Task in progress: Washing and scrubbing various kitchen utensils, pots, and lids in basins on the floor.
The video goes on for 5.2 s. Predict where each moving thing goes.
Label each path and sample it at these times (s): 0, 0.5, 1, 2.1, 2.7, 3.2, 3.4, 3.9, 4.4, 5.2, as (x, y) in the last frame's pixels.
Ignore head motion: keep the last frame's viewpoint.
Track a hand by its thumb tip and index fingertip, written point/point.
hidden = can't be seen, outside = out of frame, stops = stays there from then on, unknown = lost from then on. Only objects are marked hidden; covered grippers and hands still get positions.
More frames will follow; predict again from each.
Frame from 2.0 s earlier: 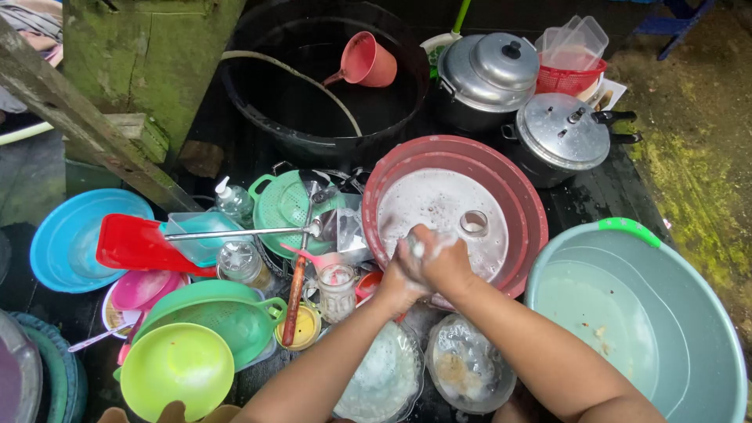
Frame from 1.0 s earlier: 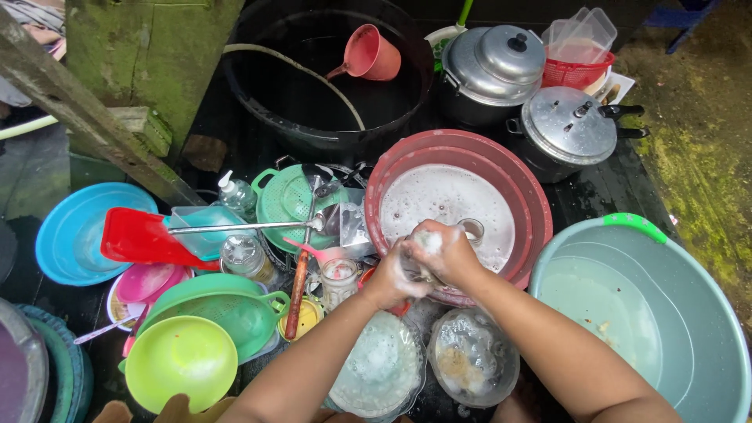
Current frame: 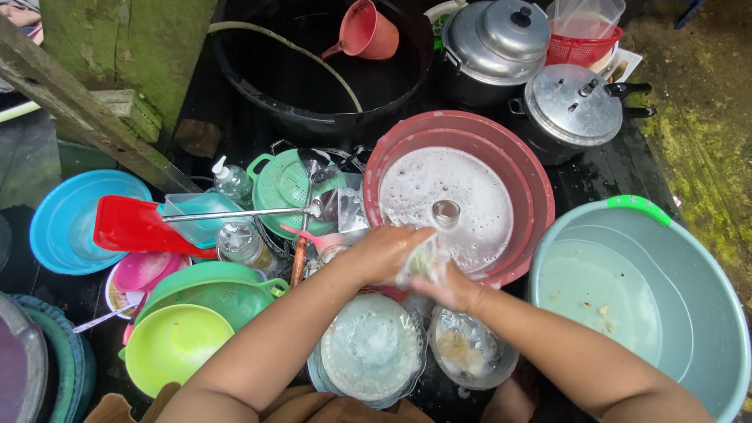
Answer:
small clear glass: (423, 263) (424, 275) (423, 294) (443, 322) (428, 301) stops
clear glass jar: (445, 213) (445, 213) (445, 213) (445, 213) (445, 213) (445, 213) (445, 213) (459, 207) (430, 227) (401, 261)
green scrubbing sponge: (419, 261) hidden hidden (476, 354) (453, 333) (481, 351) (481, 266) (469, 246) (459, 220) (418, 253)
left hand: (403, 290)/(433, 244) (401, 297)/(418, 250) (401, 319)/(423, 294) (439, 323)/(458, 299) (415, 261)/(412, 242) (405, 261)/(407, 250) (407, 257)/(409, 248) (410, 246)/(410, 242) (420, 228)/(424, 224) (427, 257)/(426, 238)
right hand: (410, 304)/(393, 270) (407, 316)/(392, 286) (412, 331)/(403, 307) (456, 329)/(446, 337) (440, 306)/(449, 309) (447, 287)/(460, 287) (463, 244)/(478, 244) (463, 218)/(462, 221) (448, 189)/(442, 199) (401, 227)/(407, 215)

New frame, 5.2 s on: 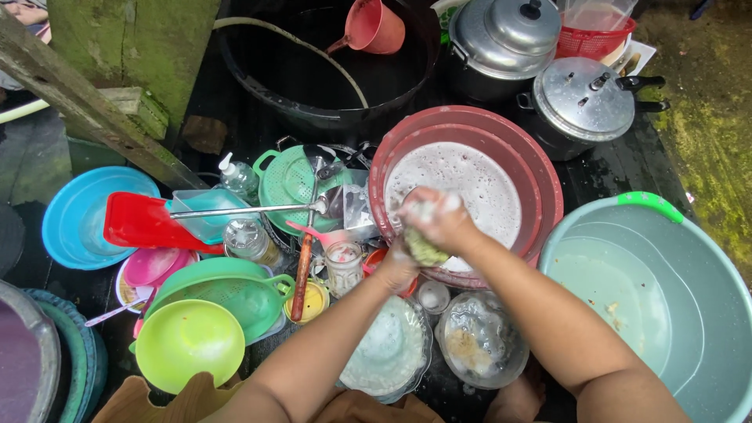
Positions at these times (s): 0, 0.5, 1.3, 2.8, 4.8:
clear glass jar: (410, 243) (412, 233) (428, 234) (419, 250) (408, 272)
green scrubbing sponge: (425, 246) (440, 245) (439, 250) (433, 244) (415, 272)
left hand: (434, 250)/(433, 231) (426, 255)/(434, 230) (453, 258)/(447, 233) (414, 272)/(429, 228) (399, 300)/(413, 262)
right hand: (408, 219)/(414, 207) (415, 214)/(425, 211) (418, 208)/(427, 207) (442, 295)/(443, 259) (438, 243)/(403, 256)

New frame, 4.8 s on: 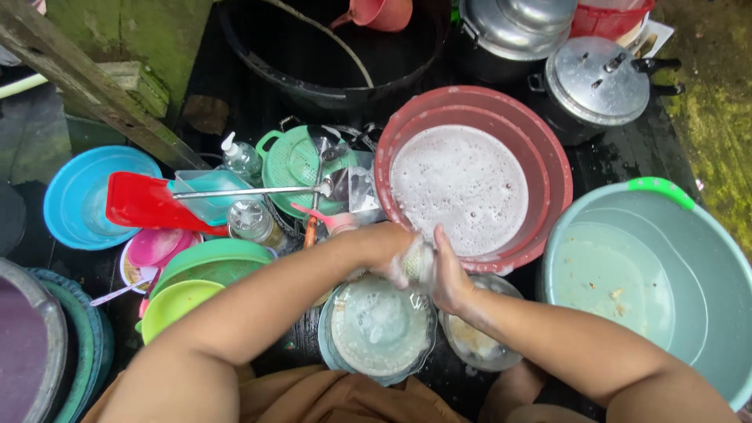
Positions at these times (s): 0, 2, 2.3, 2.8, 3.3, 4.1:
green scrubbing sponge: (416, 261) hidden (509, 297) stops
red plastic basin: (472, 177) (472, 177) (475, 168) (457, 179) stops
teal basin with green handles: (652, 294) (652, 294) (652, 294) (652, 294) (639, 284) (694, 194)
left hand: (400, 288)/(413, 251) (332, 318)/(338, 311) (378, 238)/(382, 236) (386, 185)/(366, 161) (382, 187)/(368, 158) (375, 187)/(367, 156)
right hand: (440, 231)/(404, 245) (419, 209)/(425, 213) (430, 253)/(429, 253) (519, 222)/(521, 206) (522, 275)/(555, 236) (634, 256)/(635, 226)

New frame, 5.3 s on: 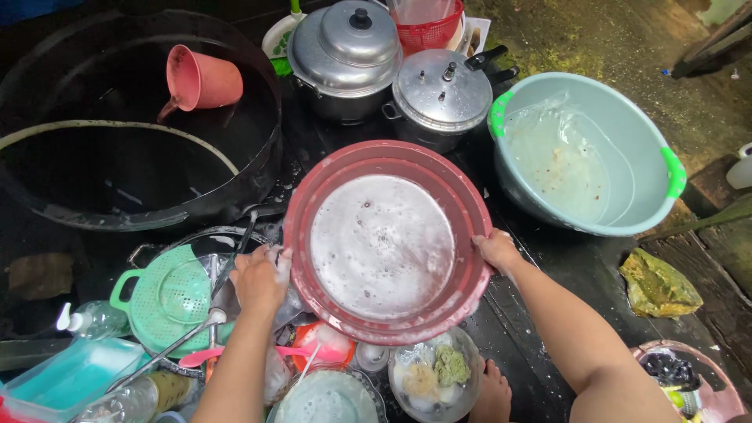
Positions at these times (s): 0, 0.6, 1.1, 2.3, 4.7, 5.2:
red plastic basin: (387, 242) (465, 265) (504, 288) (527, 304) (539, 248) (539, 248)
pressure cooker with black handles: (441, 95) (441, 95) (441, 95) (441, 95) (407, 159) (383, 247)
left hand: (290, 254)/(279, 248) (373, 291)/(371, 276) (438, 343)/(439, 339) (469, 363)/(465, 359) unknown
right hand: (476, 238)/(480, 237) (545, 262)/(564, 263) (582, 260)/(601, 257) (613, 278)/(629, 273) (376, 225)/(373, 224) (391, 330)/(367, 309)

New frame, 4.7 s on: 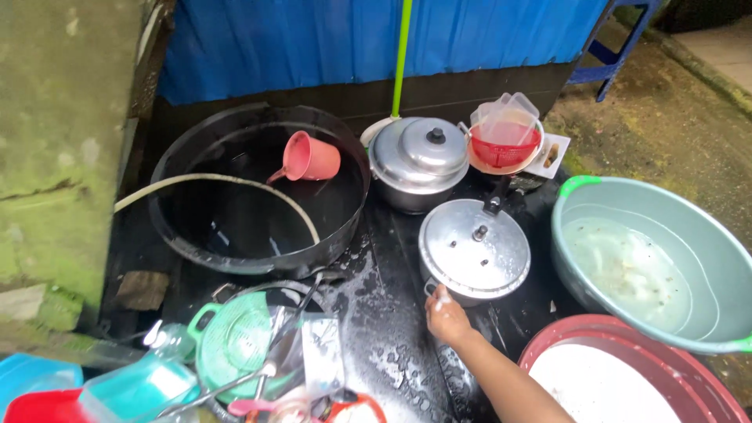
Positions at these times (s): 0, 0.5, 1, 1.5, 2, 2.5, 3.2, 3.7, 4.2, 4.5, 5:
pressure cooker with black handles: (474, 250) (440, 330) (441, 374) stops
large lidded aluminium pot: (418, 162) (418, 162) (418, 162) (419, 166) (421, 164) (421, 174) (448, 227) (460, 253) stops
right hand: (433, 306)/(430, 304) outside/(412, 393) unknown

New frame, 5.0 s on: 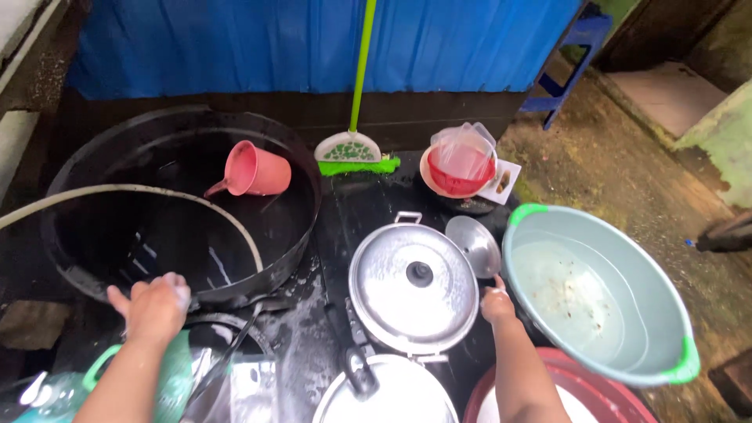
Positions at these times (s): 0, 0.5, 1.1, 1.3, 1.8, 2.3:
small aluminium lid with black knob: (474, 246) (464, 229) (470, 228) (342, 397) outside outside
left hand: (179, 287)/(179, 285) (171, 295)/(171, 287) (186, 283)/(183, 265) (239, 300)/(217, 259) outside outside
right hand: (485, 294)/(482, 291) (466, 262)/(467, 258) (491, 237)/(484, 230) (457, 274)/(447, 268) outside outside

